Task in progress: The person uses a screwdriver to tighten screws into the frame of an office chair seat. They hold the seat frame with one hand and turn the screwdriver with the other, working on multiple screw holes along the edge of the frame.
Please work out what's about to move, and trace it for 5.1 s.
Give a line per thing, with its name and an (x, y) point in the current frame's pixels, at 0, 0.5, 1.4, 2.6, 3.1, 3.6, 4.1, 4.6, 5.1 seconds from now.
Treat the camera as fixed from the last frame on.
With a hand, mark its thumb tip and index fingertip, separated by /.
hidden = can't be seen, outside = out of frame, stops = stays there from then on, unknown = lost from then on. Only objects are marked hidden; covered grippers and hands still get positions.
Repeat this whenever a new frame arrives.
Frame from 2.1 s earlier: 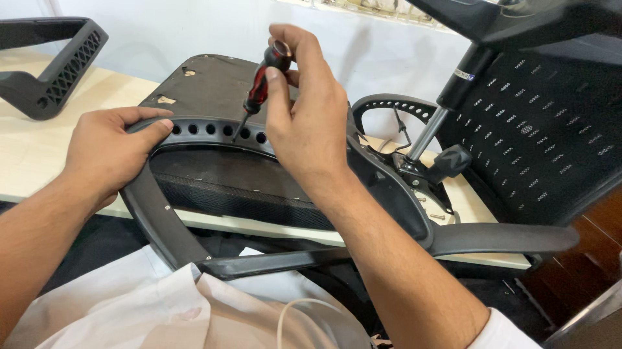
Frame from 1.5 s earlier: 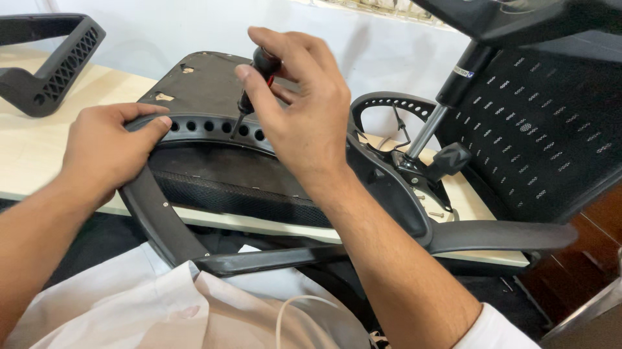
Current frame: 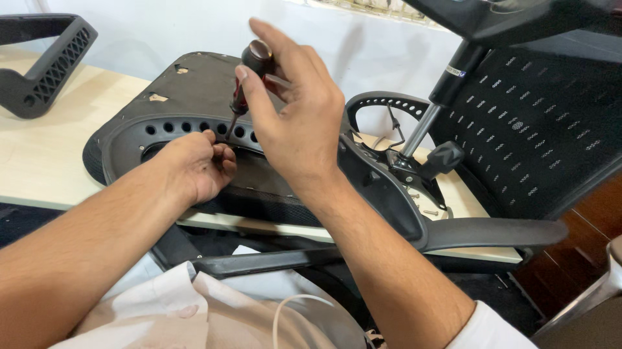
red and black screwdriver: (242, 91) (239, 94) (243, 88) (250, 96) (251, 98) (248, 97) (249, 101) (248, 103) (255, 106)
left hand: (209, 132)/(217, 140) (208, 130)/(218, 141) (205, 130)/(221, 142) (160, 89)/(150, 82) (150, 105)/(163, 117) (150, 101)/(163, 119) (154, 107)/(161, 125) (212, 134)/(233, 141) (212, 140)/(227, 146)
right hand: (240, 66)/(248, 26) (239, 77)/(241, 38) (256, 77)/(249, 36) (247, 77)/(258, 40) (249, 80)/(257, 50) (250, 77)/(253, 48) (253, 88)/(258, 46) (243, 82)/(255, 46) (251, 82)/(267, 62)

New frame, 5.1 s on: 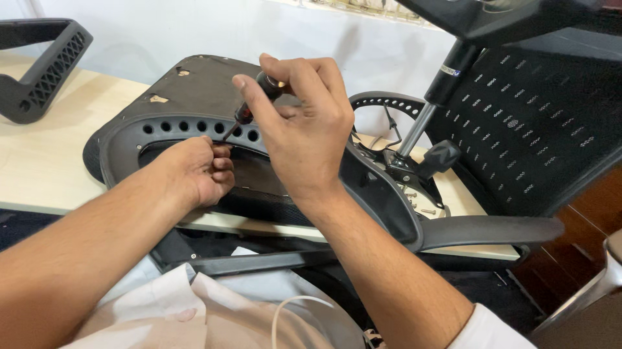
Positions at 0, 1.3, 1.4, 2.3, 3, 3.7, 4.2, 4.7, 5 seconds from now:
left hand: (207, 141)/(223, 148) (192, 104)/(186, 94) (187, 129)/(183, 108) (155, 116)/(169, 116) (152, 119)/(159, 122) (121, 125)/(129, 128) (107, 120)/(124, 128) (110, 116)/(127, 141) (110, 117)/(127, 140)
right hand: (244, 84)/(260, 64) (253, 79)/(253, 50) (261, 78)/(260, 46) (249, 76)/(259, 36) (248, 82)/(262, 53) (255, 78)/(264, 47) (258, 72)/(263, 37) (254, 72)/(259, 31) (247, 71)/(254, 47)

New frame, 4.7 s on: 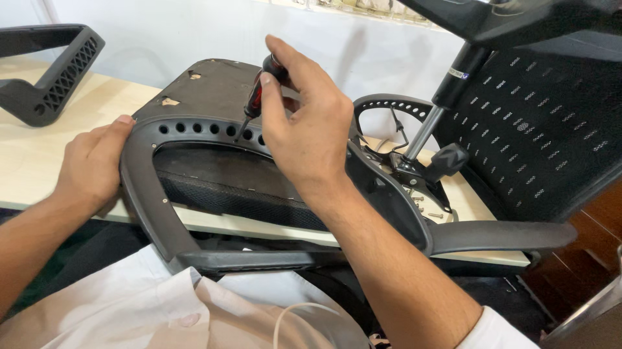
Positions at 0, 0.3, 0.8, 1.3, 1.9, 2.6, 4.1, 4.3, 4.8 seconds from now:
red and black screwdriver: (257, 99) (255, 104) (251, 101) (252, 102) (239, 104) (193, 137) (265, 106) (267, 103) (267, 134)
black armrest frame with round holes: (223, 129) (221, 130) (222, 129) (222, 129) (222, 129) (272, 142) (223, 130) stops
left hand: (122, 119)/(137, 143) (122, 119)/(138, 142) (122, 120)/(137, 140) (124, 120)/(137, 142) (124, 119)/(137, 141) (124, 119)/(136, 142) (223, 134)/(239, 144) stops
right hand: (262, 75)/(268, 34) (256, 74)/(263, 51) (250, 79)/(257, 43) (253, 77)/(258, 44) (239, 87)/(232, 49) (176, 157)/(145, 137) (273, 79)/(283, 45) (277, 81)/(289, 49) (260, 82)/(271, 63)

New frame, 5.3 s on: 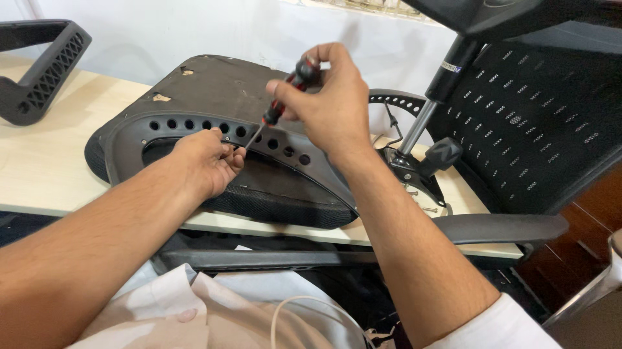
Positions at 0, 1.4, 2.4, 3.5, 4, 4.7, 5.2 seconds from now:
red and black screwdriver: (279, 105) (259, 101) (253, 100) (253, 103) (253, 103) (254, 99) (261, 104)
right hand: (271, 82)/(303, 62) (255, 78)/(282, 56) (237, 69)/(238, 15) (253, 81)/(265, 52) (252, 78)/(262, 45) (264, 95)/(264, 50) (269, 101)/(267, 49)

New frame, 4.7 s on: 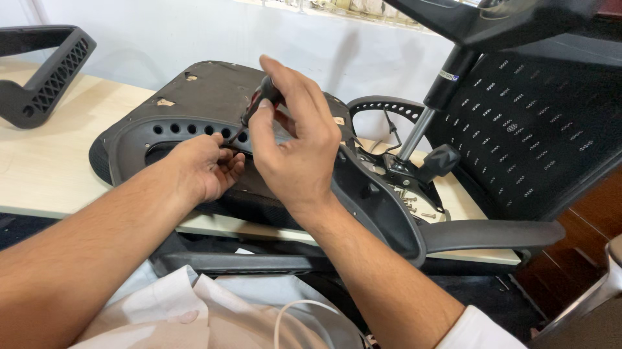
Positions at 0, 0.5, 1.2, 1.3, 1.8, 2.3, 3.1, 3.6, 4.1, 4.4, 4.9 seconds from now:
red and black screwdriver: (254, 109) (260, 114) (261, 117) (264, 115) (270, 117) (271, 116) (270, 117) (278, 121) (279, 121) (279, 125) (281, 126)
left hand: (216, 134)/(227, 150) (216, 133)/(227, 149) (223, 136)/(230, 148) (221, 138)/(230, 147) (220, 139)/(233, 146) (219, 137)/(240, 148) (220, 138)/(239, 150) (219, 139)/(236, 148) stops
right hand: (264, 105)/(264, 62) (269, 111)/(267, 61) (266, 95)/(279, 59) (276, 97)/(288, 59) (286, 101)/(312, 55) (290, 105)/(303, 61) (284, 103)/(303, 68) (291, 107)/(314, 65) (296, 114)/(313, 75) (299, 116)/(316, 86) (304, 120)/(319, 96)

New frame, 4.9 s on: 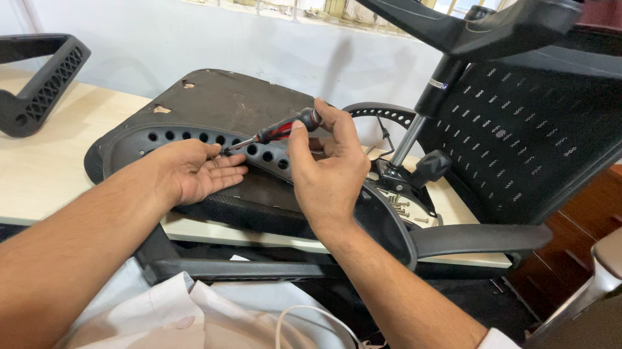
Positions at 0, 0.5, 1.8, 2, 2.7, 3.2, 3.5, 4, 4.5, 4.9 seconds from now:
red and black screwdriver: (276, 133) (279, 140) (273, 153) (263, 152) (269, 151) (266, 149) (260, 155) (265, 153) (262, 156) (283, 139)
black armrest frame with round holes: (212, 137) (211, 137) (214, 138) (213, 137) (214, 138) (213, 137) (228, 140) (215, 138) (213, 137) (210, 137)
right hand: (298, 127)/(313, 104) (291, 118)/(300, 142) (264, 155)/(271, 148) (265, 151)/(273, 149) (258, 151)/(268, 129) (263, 156)/(261, 136) (268, 131)/(282, 147) (258, 158)/(265, 147) (257, 158)/(276, 145) (283, 143)/(294, 137)

